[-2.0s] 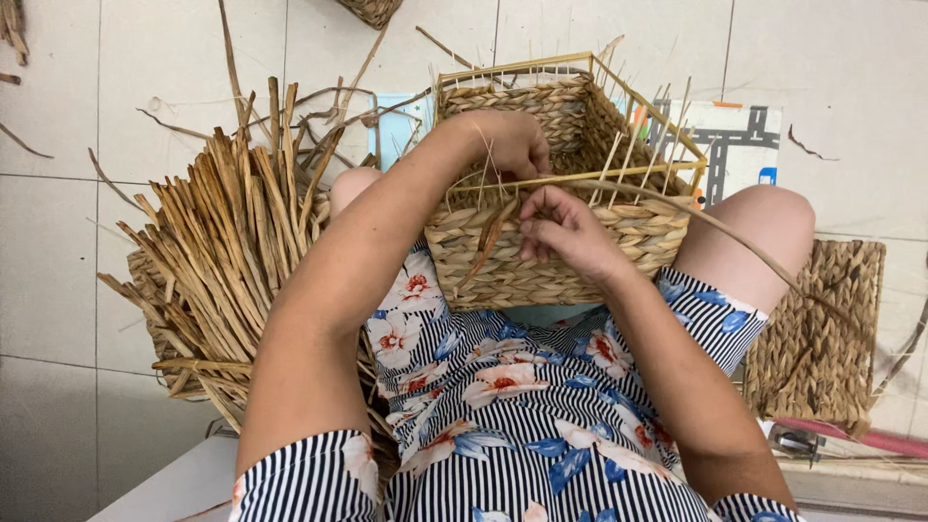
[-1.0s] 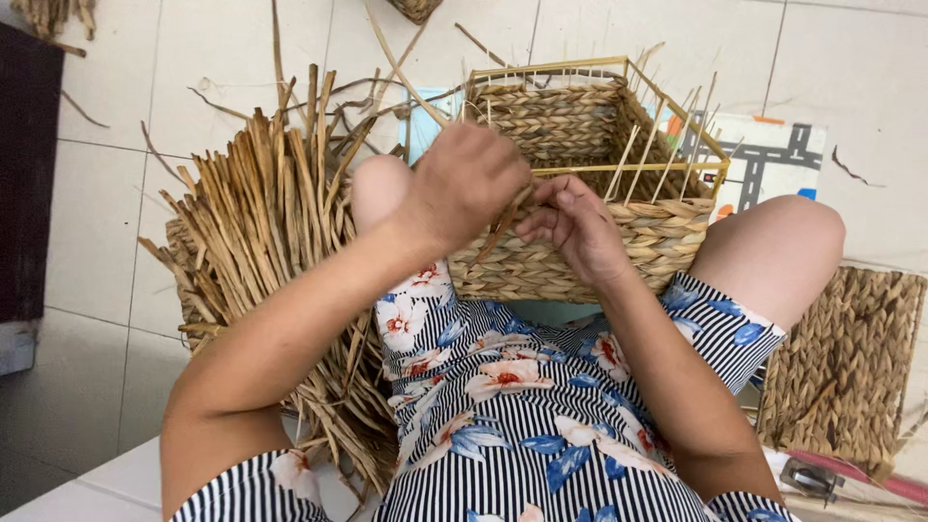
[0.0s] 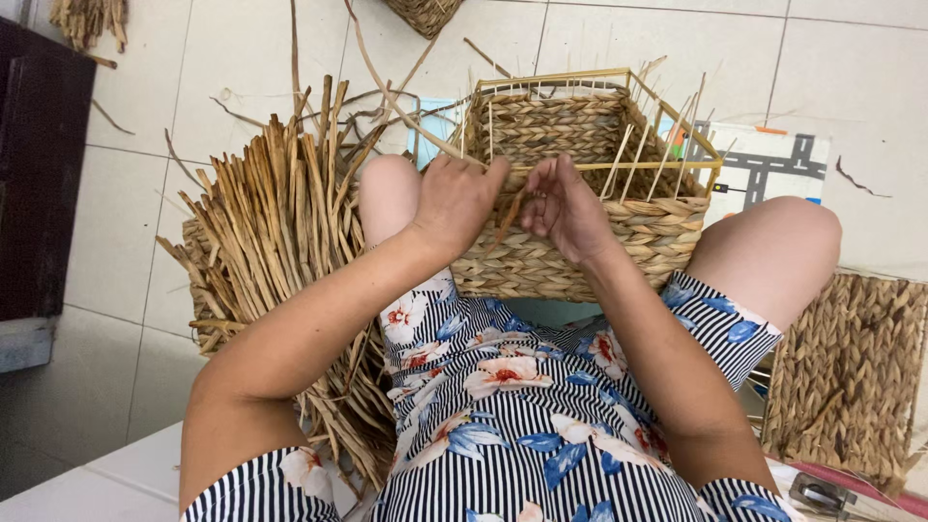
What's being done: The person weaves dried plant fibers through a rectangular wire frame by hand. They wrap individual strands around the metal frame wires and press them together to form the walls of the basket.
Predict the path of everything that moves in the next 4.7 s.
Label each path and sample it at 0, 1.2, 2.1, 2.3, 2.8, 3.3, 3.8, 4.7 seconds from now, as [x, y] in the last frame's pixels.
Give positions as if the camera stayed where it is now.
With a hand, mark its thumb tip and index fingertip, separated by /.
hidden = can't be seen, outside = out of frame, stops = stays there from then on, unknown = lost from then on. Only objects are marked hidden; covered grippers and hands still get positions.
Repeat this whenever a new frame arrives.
pale dried fiber strand: [402, 112] [428, 125] [520, 178] [539, 189] [476, 205] [492, 227] [477, 286] [488, 293]
short brown fiber strand: [509, 215] [547, 225] [562, 218] [559, 216] [551, 215] [532, 203] [513, 189] hidden
left hand: [486, 180]/[490, 174] [527, 190]/[536, 166] [519, 208]/[532, 188] [503, 245]/[497, 235] [370, 272]/[379, 247] [487, 245]/[494, 227] [533, 189]/[533, 151] [511, 195]/[512, 183]
right hand: [568, 153]/[533, 187] [595, 142]/[546, 182] [593, 145]/[547, 174] [592, 145]/[551, 177] [558, 192]/[548, 178] [524, 204]/[525, 187] [556, 196]/[555, 183] [549, 202]/[540, 187]

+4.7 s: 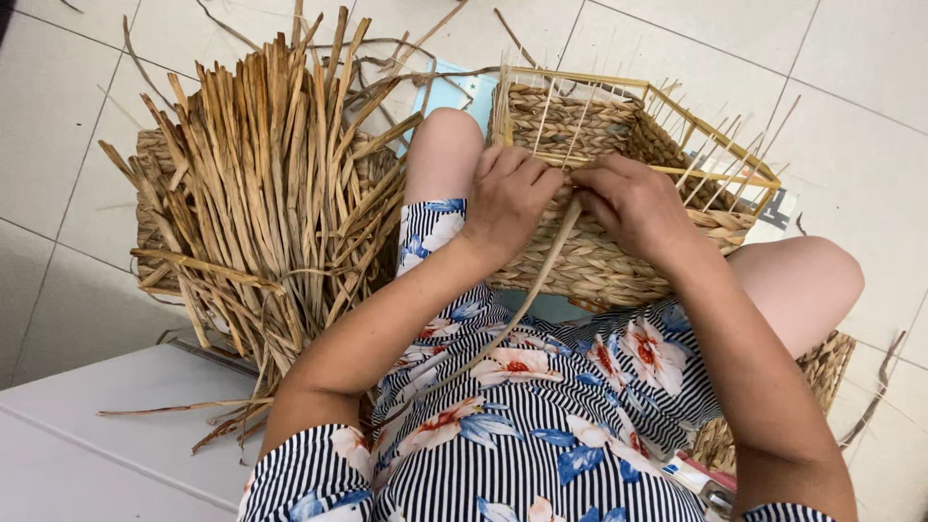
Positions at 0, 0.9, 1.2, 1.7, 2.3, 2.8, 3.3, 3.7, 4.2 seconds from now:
golden dried fiber strand: hidden hidden hidden hidden [304, 156] [441, 183] [462, 156] [374, 224] [377, 226]
left hand: [554, 185]/[558, 172] [291, 194]/[292, 192] [289, 194]/[291, 193] [286, 196]/[278, 187] [276, 191]/[285, 190] [355, 217]/[368, 214] [290, 204]/[274, 176] [559, 190]/[561, 180] [567, 192]/[561, 188]
right hand: [585, 200]/[580, 182] [616, 175]/[632, 155] [653, 189]/[661, 184] [649, 197]/[650, 194] [649, 196]/[648, 192] [636, 174]/[636, 148] [692, 148]/[690, 145] [608, 190]/[616, 167] [590, 213]/[587, 199]

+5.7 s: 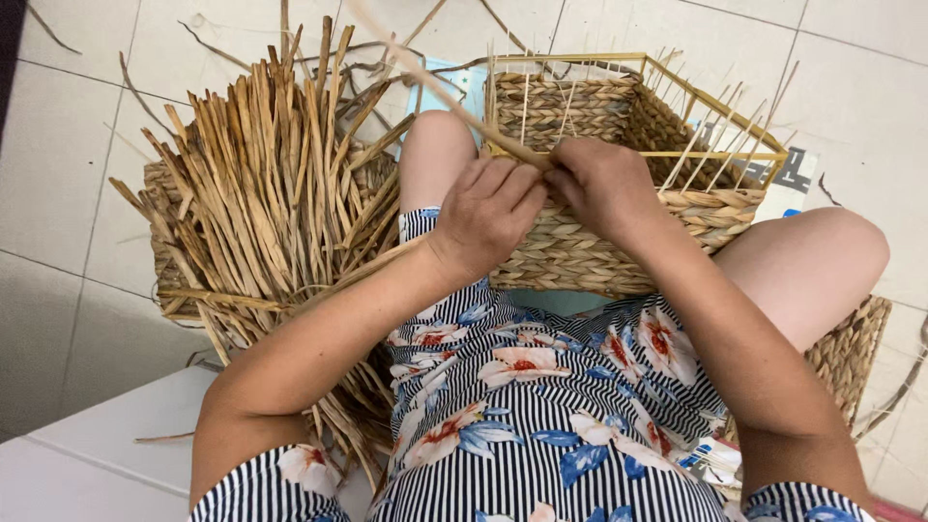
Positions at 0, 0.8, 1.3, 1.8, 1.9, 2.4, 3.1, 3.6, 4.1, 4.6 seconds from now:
pale dried fiber strand: [452, 104] [397, 150] [430, 183] [435, 181] [437, 186] hidden hidden hidden hidden [497, 215]
golden dried fiber strand: [377, 264] [447, 287] [527, 201] [456, 310] [461, 312] [278, 152] [307, 182] [373, 105] [335, 183] [346, 241]
left hand: [533, 194]/[536, 181] [496, 180]/[507, 165] [519, 221]/[500, 198] [536, 207]/[525, 200] [530, 213]/[524, 204] [484, 178]/[493, 169] [497, 182]/[503, 177] [497, 172]/[502, 174] [520, 199]/[512, 183] [497, 185]/[488, 173]
right hand: [549, 178]/[562, 172] [546, 187]/[542, 176] [552, 151]/[550, 149] [547, 154]/[549, 150] [548, 156]/[549, 152] [547, 157]/[551, 154] [524, 193]/[526, 163] [534, 180]/[541, 177] [522, 183]/[529, 180] [535, 158]/[534, 154]

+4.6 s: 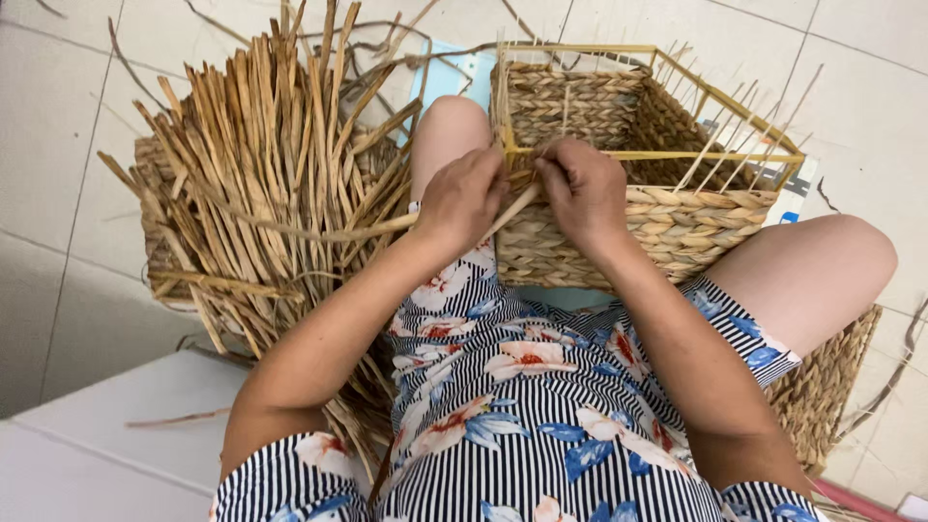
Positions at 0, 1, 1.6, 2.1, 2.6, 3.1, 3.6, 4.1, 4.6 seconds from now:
pale dried fiber strand: [508, 213] [375, 137] hidden hidden hidden hidden [484, 149] [415, 177] [434, 163]
golden dried fiber strand: [348, 235] [333, 226] [358, 222] [390, 245] [350, 260] [499, 198] [490, 202] [418, 242] [405, 247]
left hand: [504, 183]/[495, 171] [484, 165]/[487, 156] [521, 173]/[511, 165] [524, 166]/[502, 151] [513, 162]/[508, 154] [494, 166]/[478, 166] [479, 163]/[475, 158] [343, 169]/[355, 159] [337, 198]/[335, 199]
right hand: [544, 157]/[543, 153] [503, 193]/[523, 171] [520, 183]/[536, 169] [526, 176]/[530, 172] [527, 184]/[528, 173] [548, 176]/[554, 171] [585, 170]/[594, 160] [530, 204]/[531, 189] [520, 223]/[523, 208]

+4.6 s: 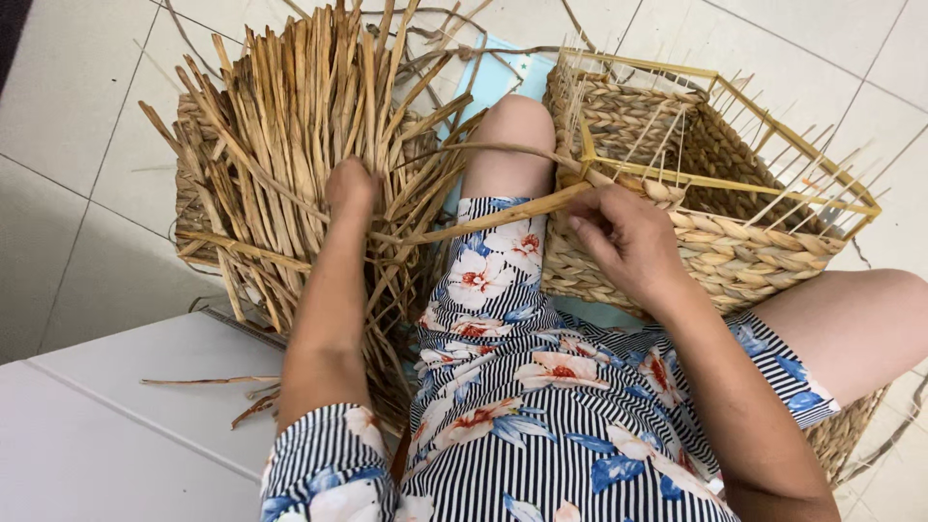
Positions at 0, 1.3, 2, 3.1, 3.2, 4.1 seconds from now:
golden dried fiber strand: [450, 232] [453, 232] [526, 215] [550, 212] [556, 210] [497, 203]
long tan dried fiber strand: hidden [478, 103] [388, 193] [384, 181] [384, 185] [350, 187]
left hand: [370, 172]/[367, 173] [319, 102]/[293, 94] [571, 173]/[573, 164] [564, 182]/[562, 169] [565, 179]/[564, 164] [559, 175]/[555, 167]
right hand: [576, 223]/[581, 209] [727, 139]/[737, 147] [606, 198]/[602, 184] [576, 188]/[590, 189] [577, 200]/[579, 192] [601, 145]/[608, 135]

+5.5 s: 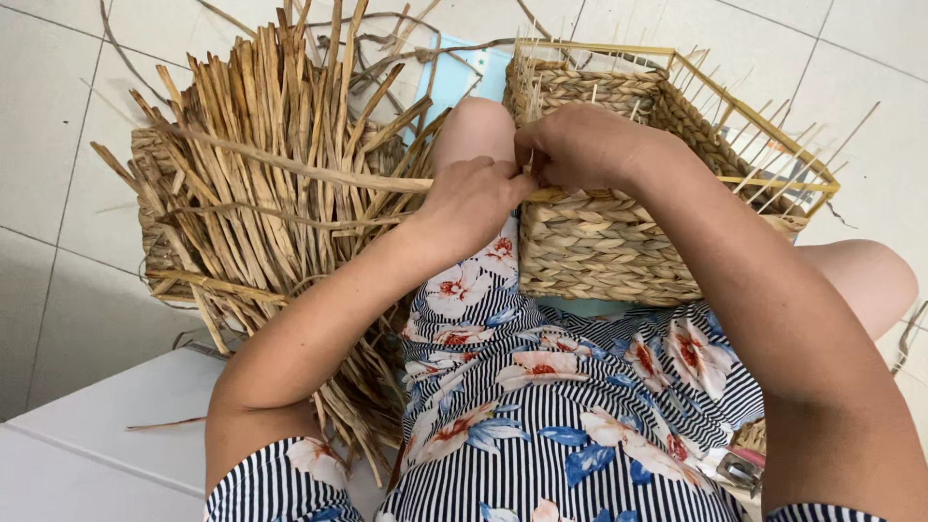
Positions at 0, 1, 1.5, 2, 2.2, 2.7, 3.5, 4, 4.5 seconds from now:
woven basket with wire frame: [660, 177] [650, 181] [594, 204] [595, 214] [595, 214] [596, 183] [583, 171] [590, 165] [578, 161]
golden dried fiber strand: [348, 223] [555, 232] [651, 346] [642, 365] [647, 370] [639, 374] [644, 368] [644, 364] [644, 342]
long tan dried fiber strand: [334, 175] [464, 103] [555, 118] [594, 119] [593, 119] [582, 145] [552, 85] [564, 158] [555, 196]
left hand: [498, 201]/[516, 196] [533, 261]/[527, 253] [481, 96]/[448, 68] [474, 123]/[453, 94] [462, 140]/[443, 118] [457, 130]/[438, 105] [721, 225]/[722, 219] [674, 209]/[687, 207] [728, 269]/[735, 249]
right hand: [546, 180]/[526, 165] [577, 181]/[597, 176] [751, 238]/[755, 236] [754, 240]/[758, 237] [763, 236]/[763, 234] [734, 224]/[742, 223] [731, 242]/[739, 234] [718, 239]/[721, 226] [728, 212]/[721, 211]

